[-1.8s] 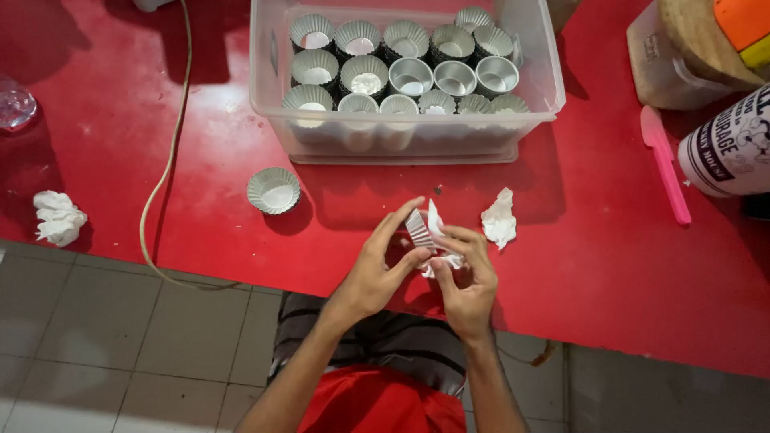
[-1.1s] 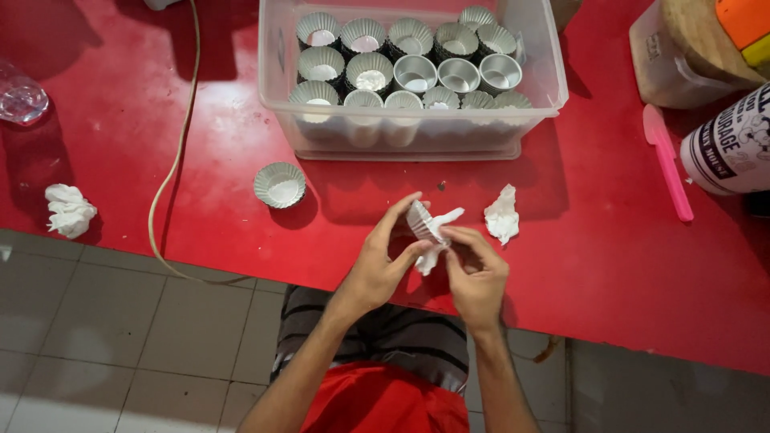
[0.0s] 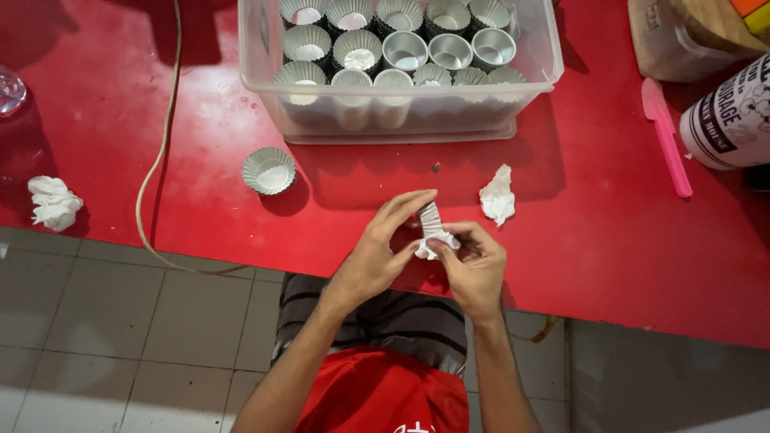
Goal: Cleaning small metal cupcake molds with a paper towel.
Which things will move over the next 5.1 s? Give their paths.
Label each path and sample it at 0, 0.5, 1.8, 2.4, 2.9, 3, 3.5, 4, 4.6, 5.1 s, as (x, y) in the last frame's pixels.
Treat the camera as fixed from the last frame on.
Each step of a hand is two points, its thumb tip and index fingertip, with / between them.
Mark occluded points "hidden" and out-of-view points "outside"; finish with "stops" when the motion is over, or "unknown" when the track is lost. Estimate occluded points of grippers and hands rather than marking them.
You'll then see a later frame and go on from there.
crumpled white paper towel: (437, 244) (441, 242) (452, 242) (439, 229) (441, 238) (436, 238) (436, 238) (447, 233) (459, 229) (438, 247)
left hand: (426, 246)/(436, 193) (425, 244)/(433, 193) (433, 248)/(442, 199) (430, 241)/(430, 192) (431, 246)/(432, 196) (430, 245)/(432, 197) (431, 246)/(430, 197) (429, 243)/(426, 194) (429, 241)/(420, 185) (430, 256)/(432, 197)
right hand: (423, 245)/(438, 227) (424, 240)/(437, 223) (450, 234)/(456, 228) (436, 244)/(429, 228) (436, 241)/(439, 211) (439, 246)/(437, 228) (431, 243)/(432, 232) (444, 237)/(445, 228) (456, 234)/(456, 223) (431, 242)/(441, 231)

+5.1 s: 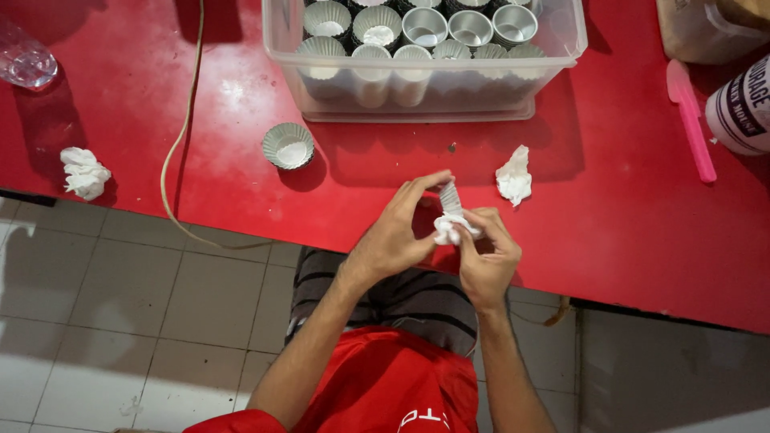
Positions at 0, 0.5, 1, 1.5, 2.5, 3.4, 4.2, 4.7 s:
fluted metal cupcake mold: (450, 201) (443, 198) (435, 192) (441, 192) (440, 190) (401, 208) (410, 204) (410, 204)
crumpled white paper towel: (454, 229) (450, 233) (466, 226) (455, 224) (443, 217) (440, 229) (453, 221) (453, 221)
black charger with cable: hidden hidden hidden hidden hidden hidden (330, 355) (486, 322)
left hand: (445, 237)/(450, 176) (448, 221)/(447, 177) (447, 217)/(446, 172) (447, 222)/(447, 170) (433, 218)/(424, 169) unknown
right hand: (447, 224)/(457, 212) (445, 225)/(452, 214) (475, 219)/(475, 212) (453, 216)/(453, 211) (446, 212)/(446, 199) (412, 241)/(414, 211) (344, 373)/(343, 320) (486, 324)/(487, 307)

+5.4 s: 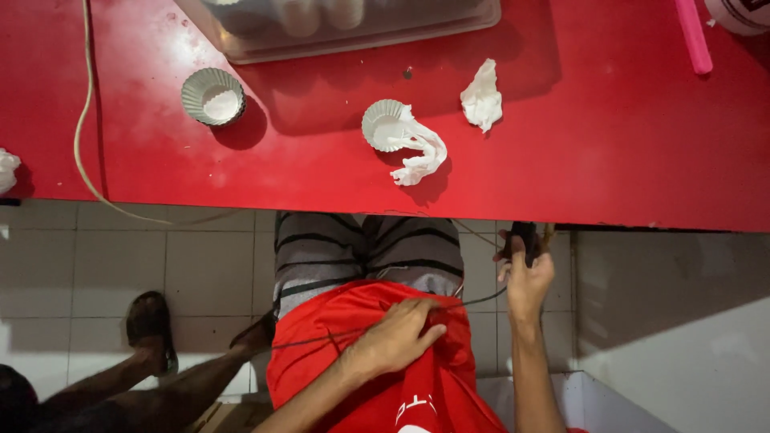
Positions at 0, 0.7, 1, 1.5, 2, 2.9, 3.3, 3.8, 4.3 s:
fluted metal cupcake mold: (386, 125) (364, 110) (367, 109) (376, 110) stops
crumpled white paper towel: (422, 150) (405, 137) (403, 137) (411, 136) stops
black charger with cable: (522, 242) (518, 234) (519, 230) (525, 231) (518, 236) (475, 267) (485, 278) (485, 278) (492, 276)
left hand: (438, 327)/(434, 306) (408, 147)/(405, 130) (423, 151)/(409, 114) unknown
right hand: (516, 249)/(524, 256) (519, 235)/(520, 256) (518, 230)/(519, 251) (527, 225)/(525, 230) (520, 236)/(504, 233) (478, 260)/(474, 262) (483, 269)/(480, 272) (484, 270)/(483, 277) (492, 279)/(490, 270)

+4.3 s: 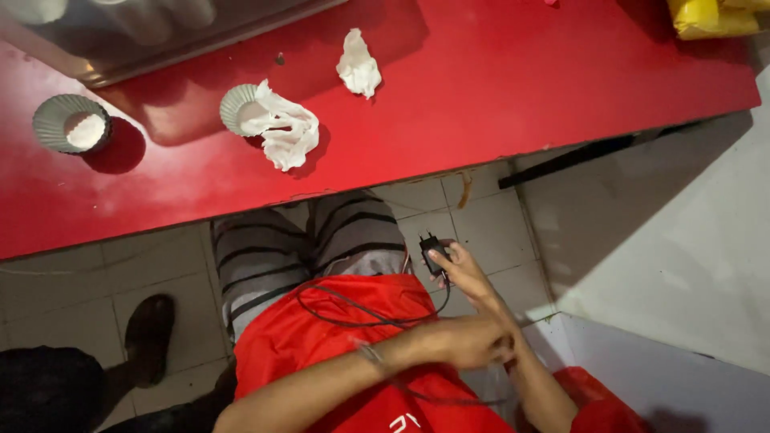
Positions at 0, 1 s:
black charger with cable: (433, 254) (482, 264)
left hand: (499, 358)/(501, 361) (513, 346)/(508, 346)
right hand: (432, 256)/(431, 249) (500, 255)/(479, 246)

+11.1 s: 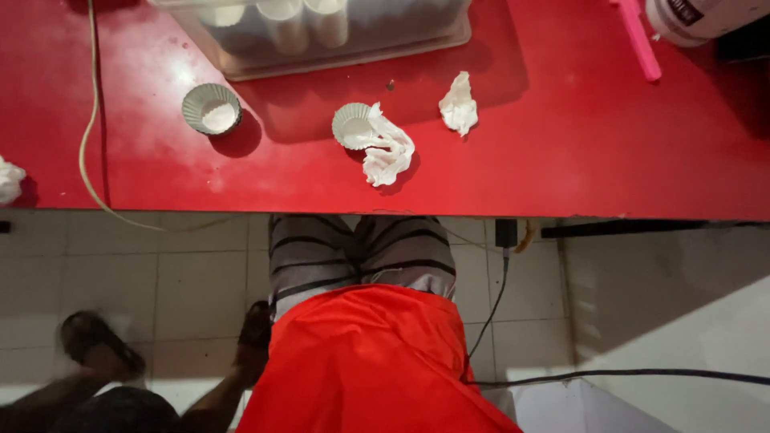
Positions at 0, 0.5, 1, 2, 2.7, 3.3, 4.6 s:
fluted metal cupcake mold: (355, 126) (355, 126) (355, 126) (355, 126) (355, 126) (355, 126) (363, 148)

